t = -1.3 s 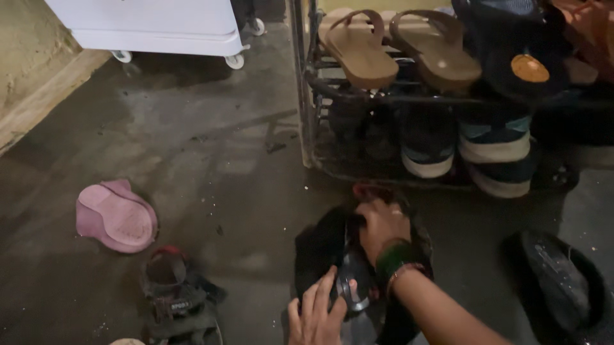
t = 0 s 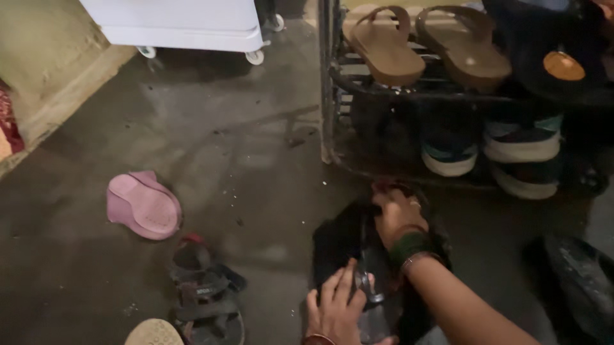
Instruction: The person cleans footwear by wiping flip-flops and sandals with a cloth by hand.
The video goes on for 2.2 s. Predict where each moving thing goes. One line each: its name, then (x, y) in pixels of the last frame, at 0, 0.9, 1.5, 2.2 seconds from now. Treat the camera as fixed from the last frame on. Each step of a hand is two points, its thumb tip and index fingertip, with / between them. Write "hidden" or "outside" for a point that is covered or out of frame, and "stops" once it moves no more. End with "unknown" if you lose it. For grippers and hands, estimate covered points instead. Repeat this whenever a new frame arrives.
black cloth: (403, 222) (415, 223) (409, 231) (399, 246)
left hand: (389, 337)/(364, 283) (401, 338)/(371, 274) (393, 339)/(363, 278) outside/(353, 268)
right hand: (379, 219)/(373, 200) (386, 212)/(380, 188) (381, 226)/(382, 207) (393, 257)/(383, 238)

